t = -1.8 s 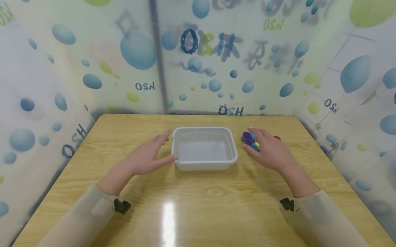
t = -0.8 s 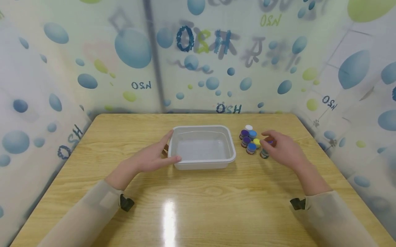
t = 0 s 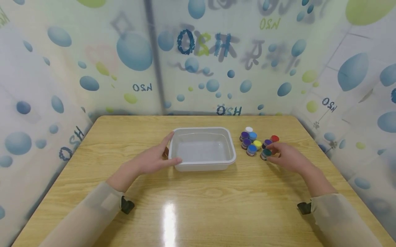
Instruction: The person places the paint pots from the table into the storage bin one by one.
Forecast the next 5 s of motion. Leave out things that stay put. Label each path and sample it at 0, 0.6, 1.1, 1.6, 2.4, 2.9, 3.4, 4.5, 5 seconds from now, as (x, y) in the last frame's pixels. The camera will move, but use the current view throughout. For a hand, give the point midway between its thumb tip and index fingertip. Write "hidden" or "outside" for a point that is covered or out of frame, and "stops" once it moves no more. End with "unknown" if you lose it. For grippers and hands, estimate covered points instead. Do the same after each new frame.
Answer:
dark green paint pot: (266, 154) (265, 151) (255, 144) (237, 138) (206, 136) (189, 136) (182, 142) (182, 145) (182, 145)
right hand: (263, 154) (261, 152) (252, 145) (234, 140) (202, 137) (185, 137) (178, 142) (180, 145) (179, 141)

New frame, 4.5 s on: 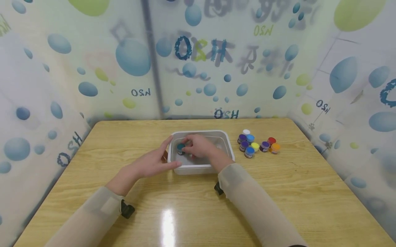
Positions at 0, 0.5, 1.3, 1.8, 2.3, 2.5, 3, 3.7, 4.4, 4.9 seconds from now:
blue paint pot: (249, 152) (249, 152) (249, 152) (249, 152) (249, 152) (249, 152) (249, 153) (249, 154) (249, 154) (245, 142)
right hand: (179, 148) (177, 144) (201, 138) (228, 141) (243, 149) (244, 152) (245, 153) (246, 156) (245, 155) (242, 144)

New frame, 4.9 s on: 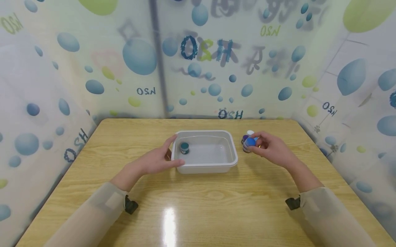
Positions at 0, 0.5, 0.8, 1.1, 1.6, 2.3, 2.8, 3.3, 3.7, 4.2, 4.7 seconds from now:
blue paint pot: (250, 143) (233, 142) (218, 142) (208, 142) (193, 143) (185, 152) stops
right hand: (246, 144) (228, 144) (215, 144) (203, 144) (188, 145) (181, 152) (182, 154) (181, 154) (181, 153) (190, 143) (219, 144)

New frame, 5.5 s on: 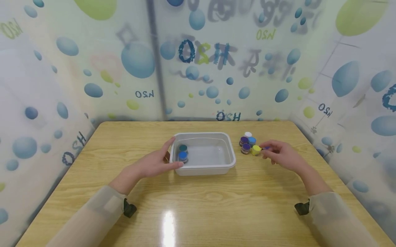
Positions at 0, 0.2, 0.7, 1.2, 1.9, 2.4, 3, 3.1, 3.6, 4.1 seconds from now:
orange paint pot: (277, 150) (277, 150) (277, 150) (277, 151) (273, 153) (257, 150) (233, 146) (228, 146) (208, 150) (194, 151)
right hand: (258, 150) (266, 149) (274, 150) (274, 151) (269, 154) (254, 152) (229, 149) (225, 149) (206, 153) (191, 153)

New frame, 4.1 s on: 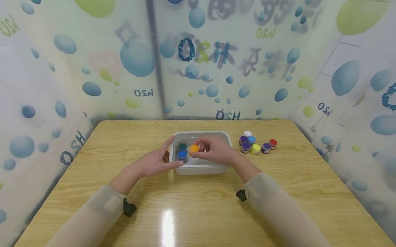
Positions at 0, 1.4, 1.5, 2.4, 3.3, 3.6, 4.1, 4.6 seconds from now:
orange paint pot: (194, 150) (184, 162) stops
right hand: (190, 152) (181, 162) (180, 162) (180, 162) (180, 152) (185, 140) (215, 132) (247, 139)

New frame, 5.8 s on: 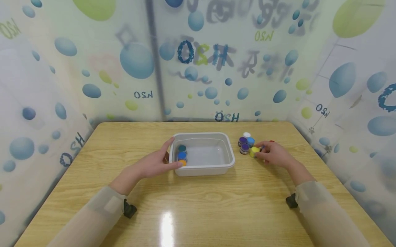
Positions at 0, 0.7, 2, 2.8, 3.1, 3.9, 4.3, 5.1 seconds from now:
yellow paint pot: (254, 152) (252, 147) (205, 141) (193, 148) stops
right hand: (252, 151) (250, 148) (202, 142) (189, 148) (189, 149) (189, 149) (189, 149) (203, 137)

